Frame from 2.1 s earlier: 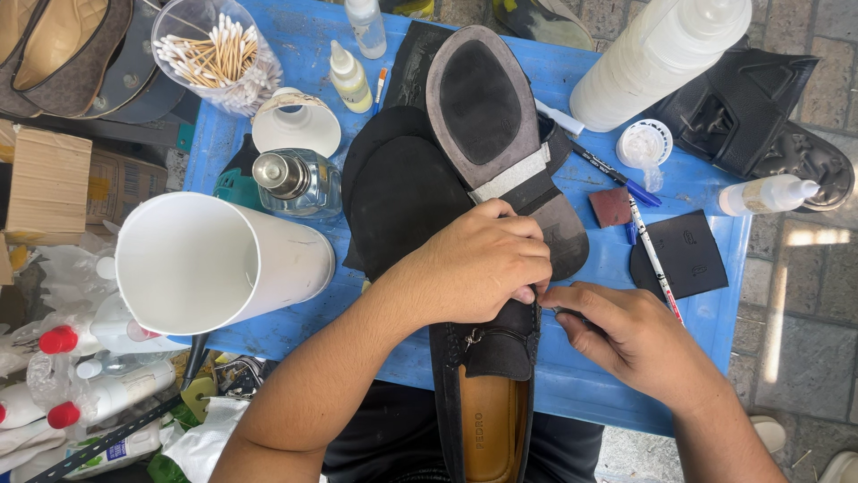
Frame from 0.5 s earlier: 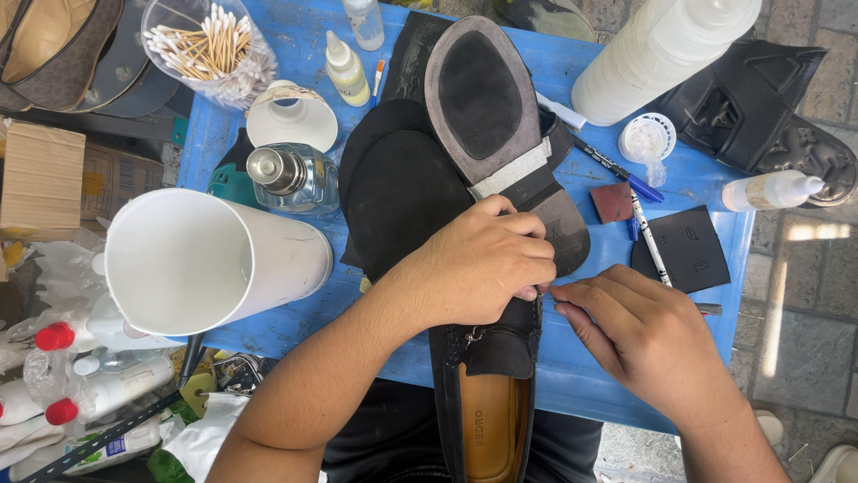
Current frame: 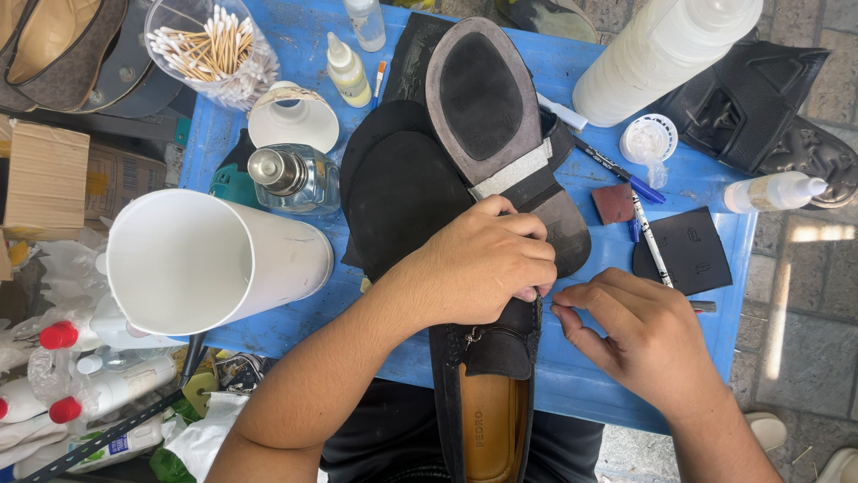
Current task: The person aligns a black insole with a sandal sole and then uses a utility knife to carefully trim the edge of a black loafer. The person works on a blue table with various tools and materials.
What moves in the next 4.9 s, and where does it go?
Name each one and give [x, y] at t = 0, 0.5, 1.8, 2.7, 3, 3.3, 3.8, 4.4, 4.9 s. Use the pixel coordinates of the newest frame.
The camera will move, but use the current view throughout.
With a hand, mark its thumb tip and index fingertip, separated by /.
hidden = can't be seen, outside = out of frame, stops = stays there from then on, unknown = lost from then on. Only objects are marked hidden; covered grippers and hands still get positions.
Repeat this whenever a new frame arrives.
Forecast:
right hand: [559, 313]/[568, 301] [557, 309]/[565, 298] [553, 316]/[561, 301] [553, 313]/[562, 301] [552, 311]/[561, 299] [552, 312]/[560, 300] [551, 310]/[557, 299] [550, 311]/[553, 298] [546, 312]/[545, 296]

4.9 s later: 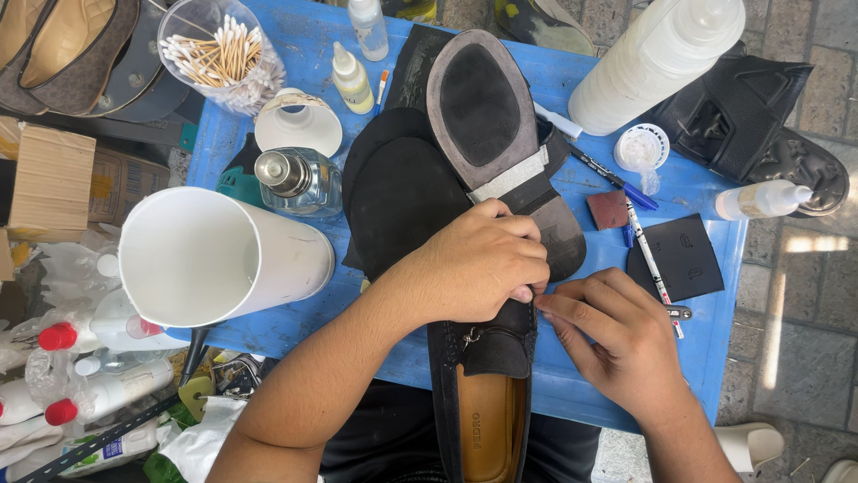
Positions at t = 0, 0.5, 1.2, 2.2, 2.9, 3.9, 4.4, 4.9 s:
black utility knife: [614, 310] [617, 310] [613, 310] [618, 309] [608, 304] [605, 302] [603, 302] [598, 302]

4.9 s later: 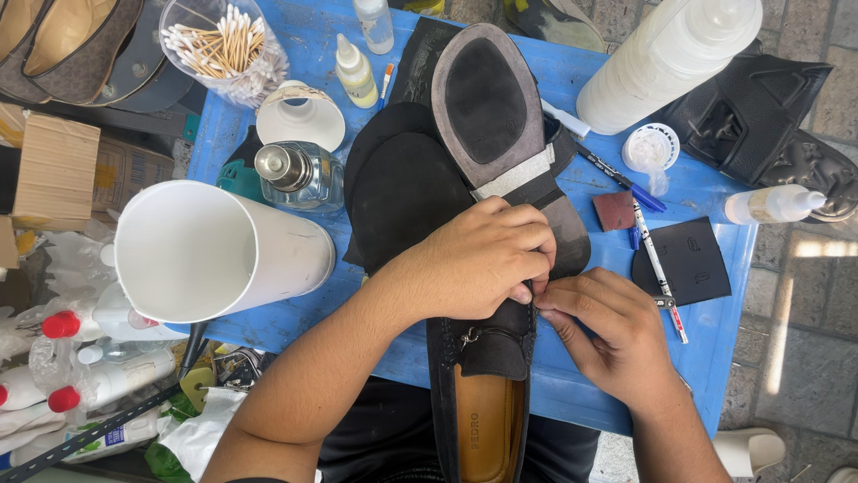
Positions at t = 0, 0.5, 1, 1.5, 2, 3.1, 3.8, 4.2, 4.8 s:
right hand: [538, 314]/[540, 299] [555, 318]/[558, 301] [546, 319]/[550, 305] [539, 318]/[541, 303] [554, 310]/[557, 293] [541, 306]/[550, 292] [547, 313]/[564, 304] [546, 312]/[550, 296] [540, 309]/[552, 298]

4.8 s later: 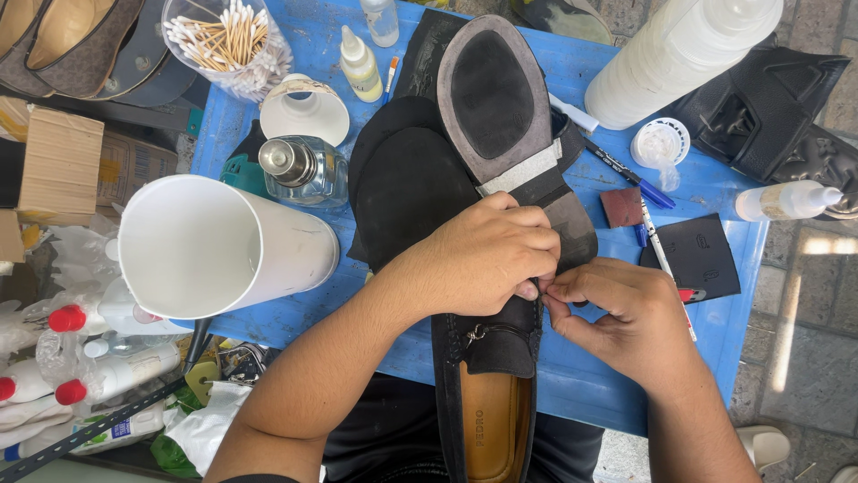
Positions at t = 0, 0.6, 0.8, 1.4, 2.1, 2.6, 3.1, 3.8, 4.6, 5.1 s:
black utility knife: [622, 301] [617, 301] [616, 301] [619, 304] [604, 301] [608, 326] [595, 319] [592, 316] [591, 318] [598, 318]
right hand: [547, 306]/[559, 295] [553, 309]/[568, 298] [554, 310]/[560, 294] [548, 313]/[558, 301] [561, 307]/[570, 294] [559, 336]/[561, 314] [553, 326]/[555, 300] [551, 324]/[549, 296] [553, 325]/[550, 300] [559, 322]/[557, 297]

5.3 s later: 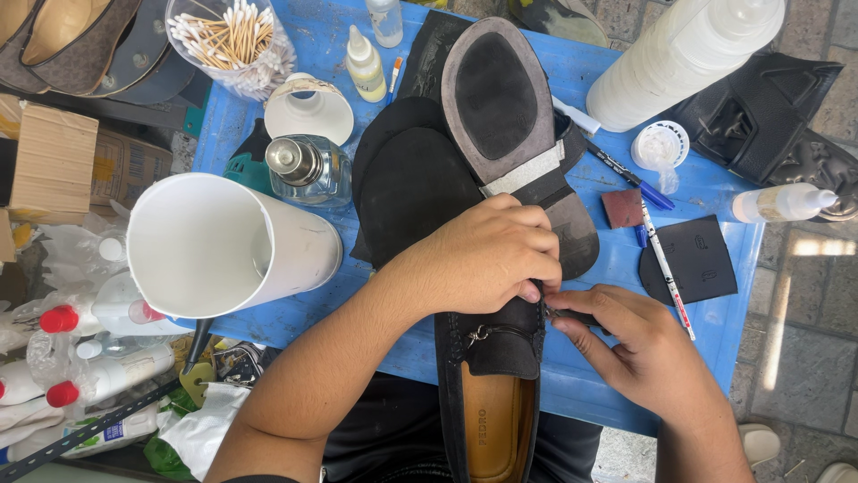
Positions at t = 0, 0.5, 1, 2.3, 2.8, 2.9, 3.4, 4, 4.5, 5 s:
black utility knife: [590, 319] [598, 322] [622, 314] [603, 317] [603, 320] [605, 322] [617, 320] [613, 320] stops
right hand: [555, 332]/[552, 303] [560, 329]/[561, 307] [556, 321]/[560, 307] [557, 314]/[562, 300] [551, 317]/[566, 315] [556, 318]/[570, 315] [560, 320]/[564, 302] [556, 313]/[563, 300] stops

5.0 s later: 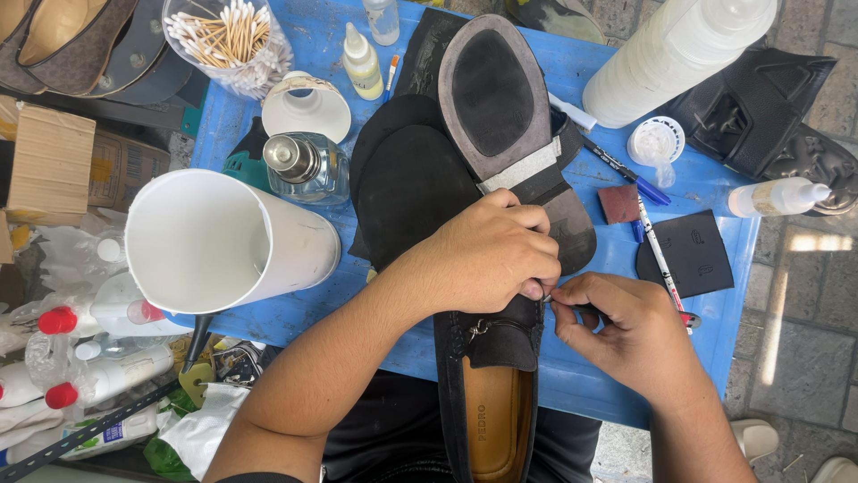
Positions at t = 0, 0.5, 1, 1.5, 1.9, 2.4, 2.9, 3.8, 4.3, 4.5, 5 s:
black utility knife: [611, 315] [607, 322] [611, 318] [613, 319] [613, 324] [618, 333] [622, 328] [632, 321] [628, 319] stops

